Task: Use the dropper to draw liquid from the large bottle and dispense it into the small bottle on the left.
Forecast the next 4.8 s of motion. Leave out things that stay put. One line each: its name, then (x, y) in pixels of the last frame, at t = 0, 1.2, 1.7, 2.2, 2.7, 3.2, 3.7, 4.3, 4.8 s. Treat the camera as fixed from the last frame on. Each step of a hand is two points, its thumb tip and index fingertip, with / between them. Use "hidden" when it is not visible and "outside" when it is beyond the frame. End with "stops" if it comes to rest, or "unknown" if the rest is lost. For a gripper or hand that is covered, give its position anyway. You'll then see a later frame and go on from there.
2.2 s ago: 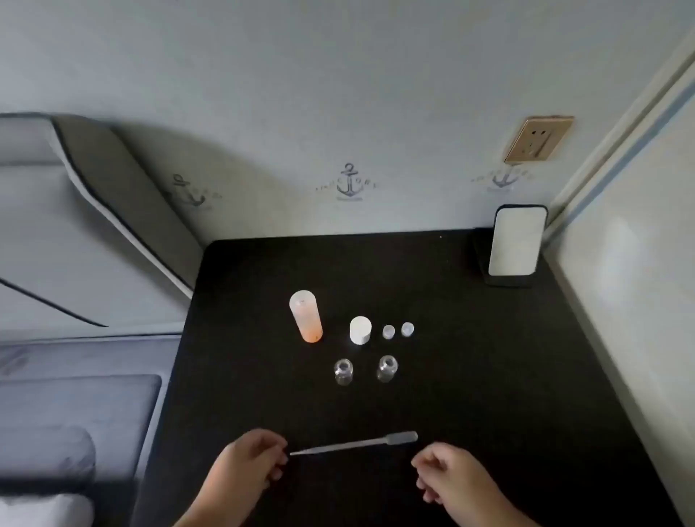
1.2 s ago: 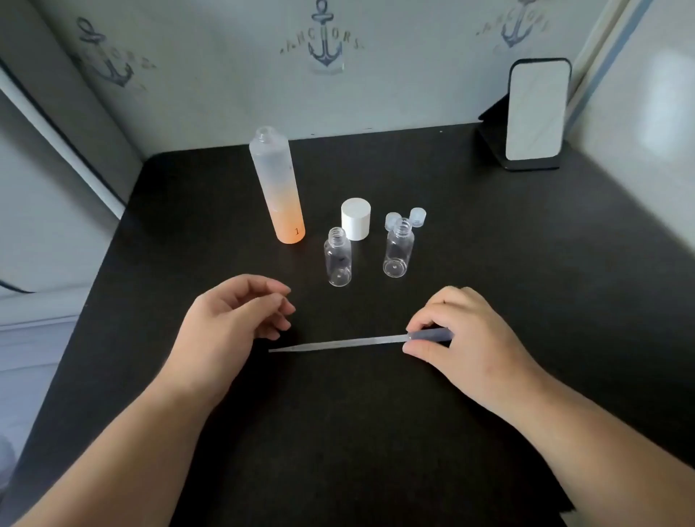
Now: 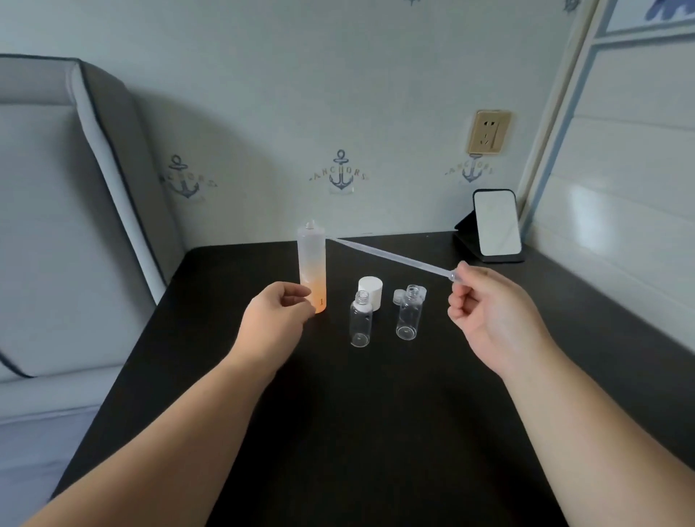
clear plastic dropper: (404, 260) (410, 267) (412, 268) (410, 270) (424, 257) (424, 257) (423, 246) (414, 223) (383, 224)
large frosted orange bottle: (313, 267) (313, 267) (313, 267) (312, 271) (314, 288) (318, 287) stops
small clear bottle: (361, 321) (350, 346) stops
left hand: (308, 305)/(308, 290) (365, 369)/(346, 357) (316, 296)/(278, 266) (327, 274)/(311, 264) (327, 296)/(318, 287) (328, 300)/(324, 285) (328, 299)/(324, 285) (325, 299)/(319, 290) (327, 300)/(321, 291)
right hand: (453, 268)/(454, 276) (458, 263)/(453, 273) (463, 266)/(456, 274) (464, 268)/(451, 272) (477, 262)/(457, 260) (482, 259)/(469, 258) (477, 237)/(466, 242) (459, 196)/(461, 211) (416, 187)/(418, 201)

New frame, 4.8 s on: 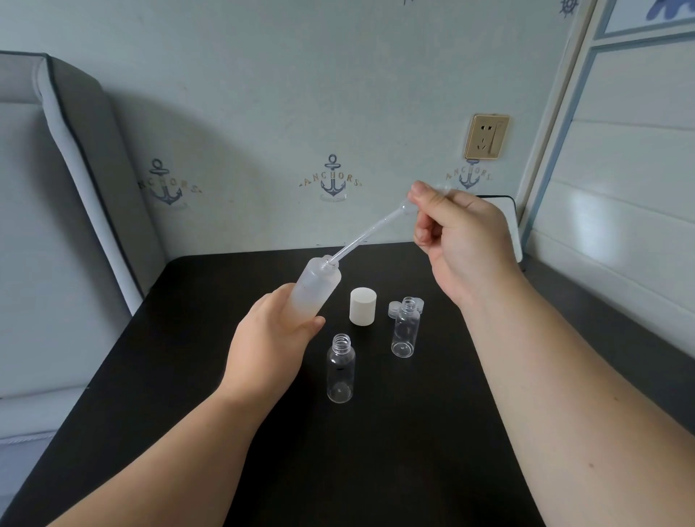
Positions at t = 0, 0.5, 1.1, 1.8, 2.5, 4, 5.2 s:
clear plastic dropper: (374, 229) (344, 244) (355, 235) (415, 225) (415, 288) (413, 299) (429, 290)
large frosted orange bottle: (307, 299) (307, 298) (307, 298) (294, 299) stops
small clear bottle: (341, 369) (341, 369) (341, 369) (341, 369) (341, 369) (336, 350) (343, 349)
left hand: (314, 314)/(308, 304) (316, 313)/(309, 299) (316, 314)/(309, 303) (313, 307)/(300, 297) (304, 317)/(281, 286) (350, 366)/(347, 328) (357, 368)/(351, 342)
right hand: (411, 189)/(413, 204) (374, 194)/(376, 212) (391, 182)/(385, 201) (481, 196)/(465, 203) (473, 255)/(456, 261) (464, 267)/(454, 270) (486, 262)/(478, 261)

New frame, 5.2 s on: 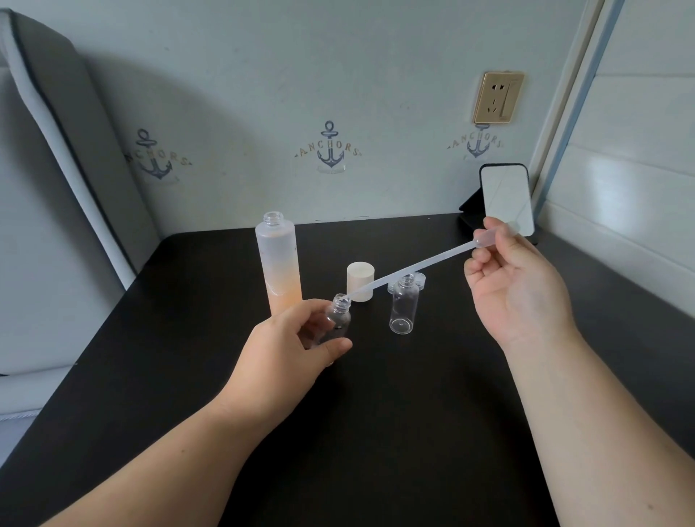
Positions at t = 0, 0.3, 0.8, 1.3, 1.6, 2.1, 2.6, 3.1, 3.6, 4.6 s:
clear plastic dropper: (429, 262) (423, 258) (419, 247) (412, 219) (410, 223) (415, 216) (398, 204) (352, 226) (364, 222) (425, 253)
large frosted orange bottle: (280, 269) (280, 269) (281, 273) (292, 274) (295, 275) (299, 273) (304, 275) (305, 276) (305, 275) (294, 276)
left hand: (350, 344)/(342, 317) (363, 355)/(339, 318) (298, 278)/(251, 247) (311, 284)/(298, 263) (313, 287)/(302, 264) (311, 289)/(305, 268) (311, 292)/(306, 270) (314, 294)/(310, 269) (314, 294)/(311, 266) (318, 285)/(295, 263)
right hand: (491, 231)/(483, 229) (489, 229)/(477, 233) (485, 234)/(473, 229) (489, 221)/(474, 215) (485, 220)/(474, 215) (484, 200)/(485, 199) (457, 172)/(457, 172) (406, 181)/(401, 187) (424, 177)/(417, 181) (489, 223)/(477, 228)

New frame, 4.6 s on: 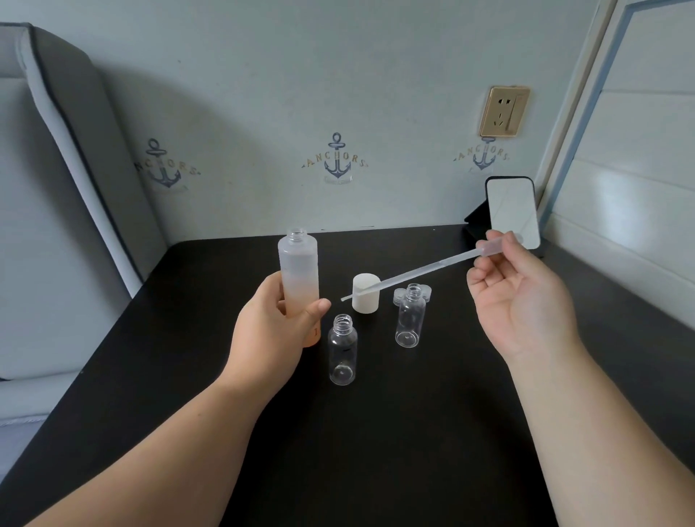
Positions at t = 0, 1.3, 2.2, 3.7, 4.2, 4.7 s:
clear plastic dropper: (432, 267) (436, 276) (435, 285) (421, 258) (429, 239) (440, 245)
left hand: (325, 298)/(301, 275) (355, 358)/(358, 333) (356, 358)/(361, 326) (321, 298)/(293, 268) (325, 302)/(322, 279) (318, 306)/(316, 282)
right hand: (497, 238)/(485, 243) (497, 240)/(488, 238) (491, 244)/(488, 244) (492, 244)/(478, 241) (507, 237)/(495, 233) (509, 235)/(516, 232)

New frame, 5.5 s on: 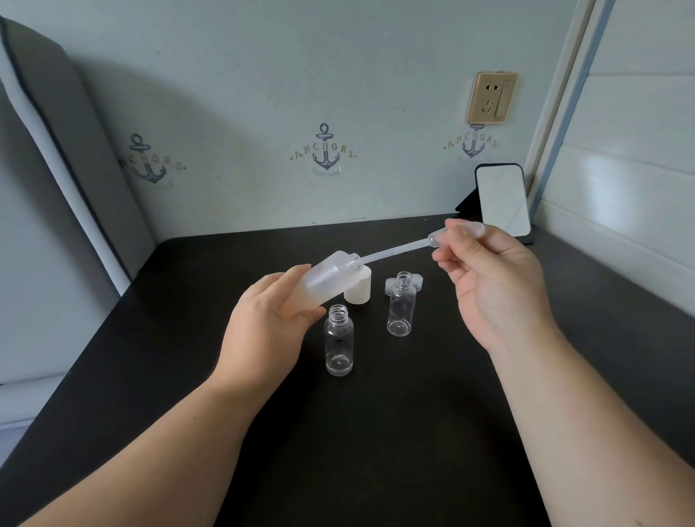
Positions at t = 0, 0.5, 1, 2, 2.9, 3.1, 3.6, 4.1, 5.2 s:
clear plastic dropper: (388, 253) (388, 253) (416, 239) (427, 265) (425, 264) (425, 265) (429, 266) (430, 267) (427, 247)
large frosted orange bottle: (313, 288) (313, 288) (303, 284) (288, 279) stops
left hand: (312, 307)/(308, 264) (312, 306)/(300, 262) (305, 301)/(293, 261) (309, 290)/(278, 261) (365, 357)/(344, 326) (356, 354)/(347, 321) (355, 354)/(350, 332) (354, 354)/(351, 323) (280, 278)/(248, 253)
right hand: (454, 233)/(449, 228) (458, 234)/(448, 231) (488, 223)/(479, 217) (486, 228)/(474, 229) (486, 226)/(477, 223) (485, 227)/(477, 222) (484, 226)/(482, 222) (482, 230)/(483, 221) (494, 227)/(482, 226)

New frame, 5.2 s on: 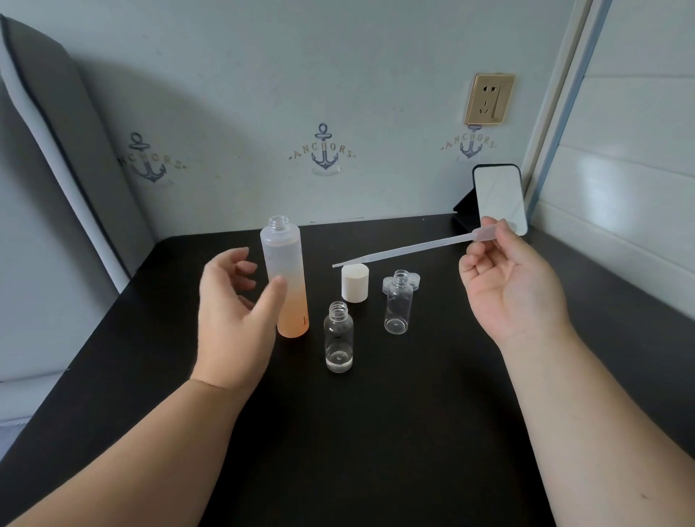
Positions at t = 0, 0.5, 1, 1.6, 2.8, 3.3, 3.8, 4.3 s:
clear plastic dropper: (424, 246) (421, 232) (426, 238) (402, 251) (424, 232) (428, 254) (423, 264) (426, 262)
large frosted orange bottle: (286, 277) (299, 278) (306, 283) (313, 288) (300, 279) (282, 278) stops
left hand: (279, 276)/(246, 251) (314, 295)/(306, 265) (306, 305)/(301, 263) (311, 308)/(303, 264) (304, 296)/(293, 258) (304, 285)/(278, 263) (260, 273)/(261, 261) (361, 356)/(332, 345)
right hand: (489, 226)/(478, 225) (495, 220)/(482, 217) (496, 220)/(492, 216) (460, 232)/(462, 225) (493, 221)/(484, 213) (493, 223)/(482, 219) (485, 224)/(476, 225) (486, 223)/(479, 221)

